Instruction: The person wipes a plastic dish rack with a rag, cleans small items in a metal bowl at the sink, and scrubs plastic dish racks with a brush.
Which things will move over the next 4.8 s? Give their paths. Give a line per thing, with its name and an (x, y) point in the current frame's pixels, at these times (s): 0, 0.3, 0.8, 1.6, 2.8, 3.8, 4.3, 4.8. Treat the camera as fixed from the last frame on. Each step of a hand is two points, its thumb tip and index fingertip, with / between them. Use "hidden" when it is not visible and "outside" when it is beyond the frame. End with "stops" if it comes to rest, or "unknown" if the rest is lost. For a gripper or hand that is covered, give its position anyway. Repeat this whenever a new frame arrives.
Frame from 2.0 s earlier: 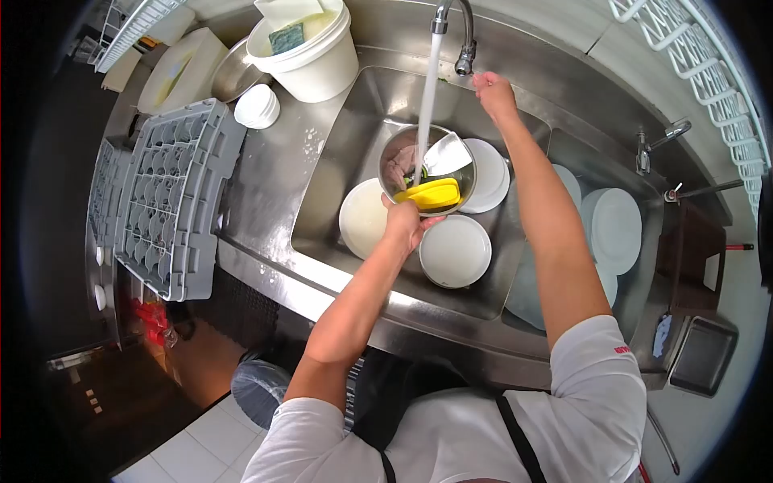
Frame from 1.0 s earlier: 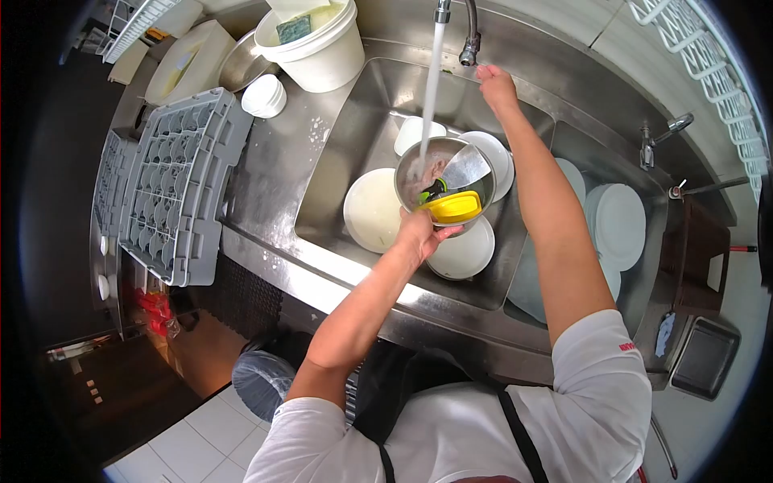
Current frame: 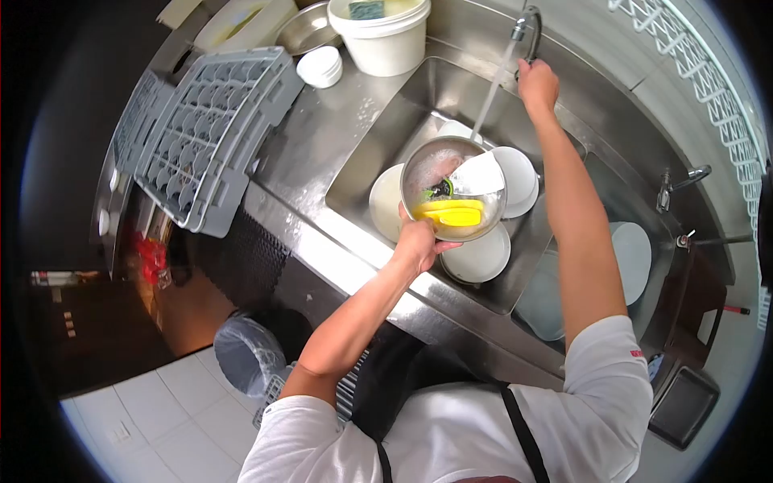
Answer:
metal bowl with small items: (453, 188) (384, 230) (287, 444) outside outside stops
yellow scrub brush: (451, 214) (394, 253) (310, 437) outside (317, 467) (281, 445) (295, 457) (295, 455)
left hand: (435, 224)/(417, 200) (380, 274)/(390, 253) (313, 450)/(298, 438) outside (350, 462)/(343, 478) (342, 464)/(336, 476) stops
right hand: (519, 61)/(528, 70) (508, 87)/(517, 84) (304, 306)/(303, 291) outside (324, 469)/(312, 464) (287, 447)/(278, 443) (299, 457)/(290, 453) (298, 454)/(290, 452)

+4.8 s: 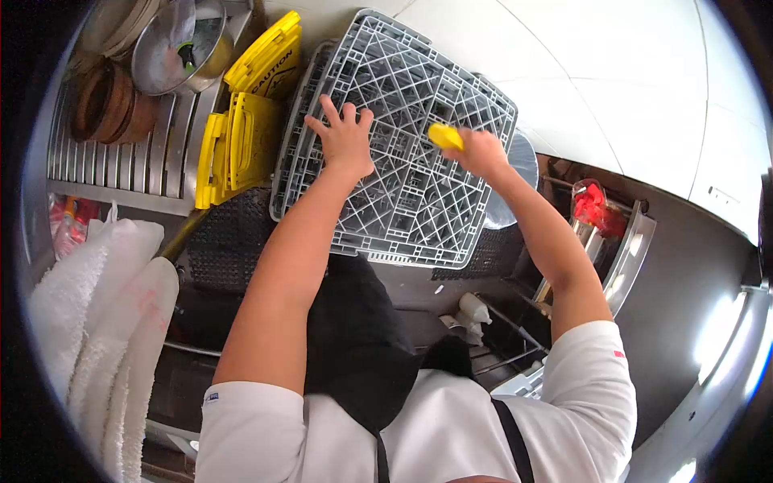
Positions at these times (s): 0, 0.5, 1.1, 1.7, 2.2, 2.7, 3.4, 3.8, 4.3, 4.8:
yellow scrub brush: (451, 139) (480, 143) (470, 106) (467, 116) (472, 176) (490, 175) (476, 140) (479, 142) (476, 136) (472, 113)
gray plastic dish rack: (405, 142) (408, 142) (398, 147) (395, 149) (387, 152) (375, 149) (367, 148) (368, 149) (370, 151) (373, 156)
left hand: (361, 165)/(364, 114) (360, 161)/(363, 114) (361, 163)/(362, 113) (389, 169)/(416, 117) (441, 166)/(432, 97) (446, 166)/(438, 98) (447, 167)/(443, 99) unknown
right hand: (445, 152)/(459, 138) (468, 153)/(486, 149) (458, 112)/(477, 115) (455, 123)/(474, 129) (465, 181)/(480, 181) (483, 183)/(495, 181) (470, 152)/(479, 145) (474, 154)/(481, 152) (470, 144)/(480, 141) (466, 122)/(477, 121)

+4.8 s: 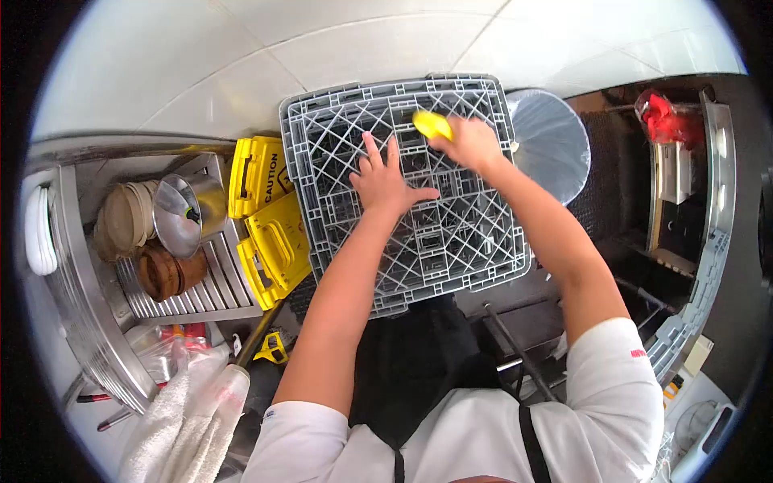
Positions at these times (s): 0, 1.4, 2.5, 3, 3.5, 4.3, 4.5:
yellow scrub brush: (436, 127) (281, 122) (330, 114) (353, 109) (390, 97) (409, 101) (464, 94)
gray plastic dish rack: (407, 191) (382, 193) (383, 210) (383, 211) (388, 206) (398, 195) (393, 197)
left hand: (436, 196)/(389, 138) (423, 184)/(387, 141) stops
right hand: (432, 142)/(449, 130) (282, 137)/(288, 114) (336, 128)/(341, 105) (356, 124)/(361, 101) (393, 111)/(401, 90) (414, 117)/(426, 95) (461, 111)/(474, 93)

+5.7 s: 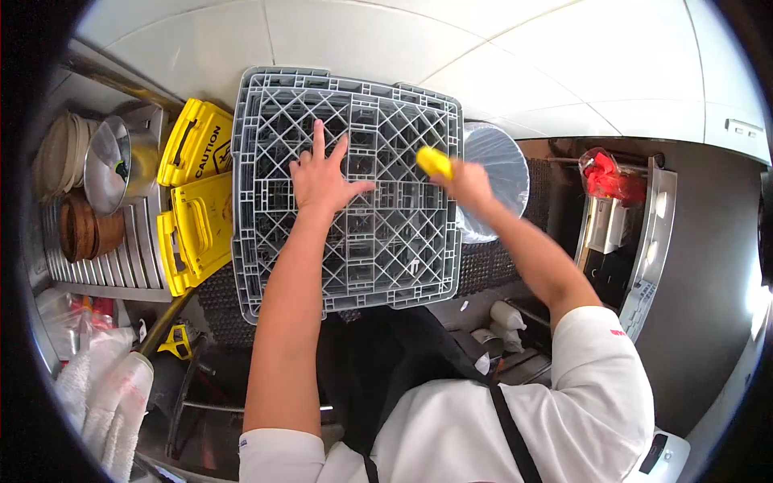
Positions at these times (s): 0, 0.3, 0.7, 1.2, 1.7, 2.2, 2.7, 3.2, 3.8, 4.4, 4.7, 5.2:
yellow scrub brush: (437, 164) (445, 110) (451, 171) (453, 202) (452, 197) (455, 213) (467, 166) (468, 161) (468, 154) (469, 113) (479, 127) (468, 145)
right hand: (432, 177)/(451, 169) (437, 117)/(458, 121) (444, 177)/(462, 179) (445, 205)/(462, 207) (442, 203)/(462, 203) (444, 220)/(461, 223) (457, 164)/(472, 175) (460, 165)/(473, 174) (461, 154)/(475, 163) (461, 116)/(479, 126) (475, 129)/(494, 126) (461, 150)/(469, 137)

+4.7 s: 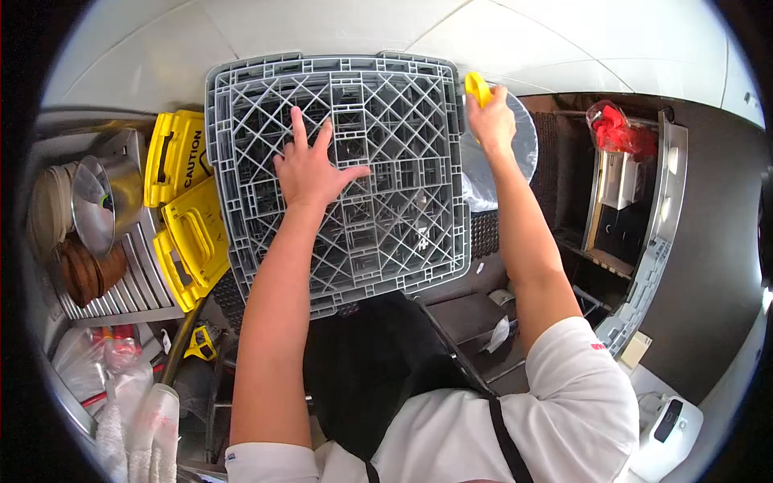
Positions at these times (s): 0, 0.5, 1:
yellow scrub brush: (477, 91) (467, 112) (468, 150)
right hand: (473, 94)/(493, 88) (460, 119)/(467, 103) (470, 154)/(474, 139)

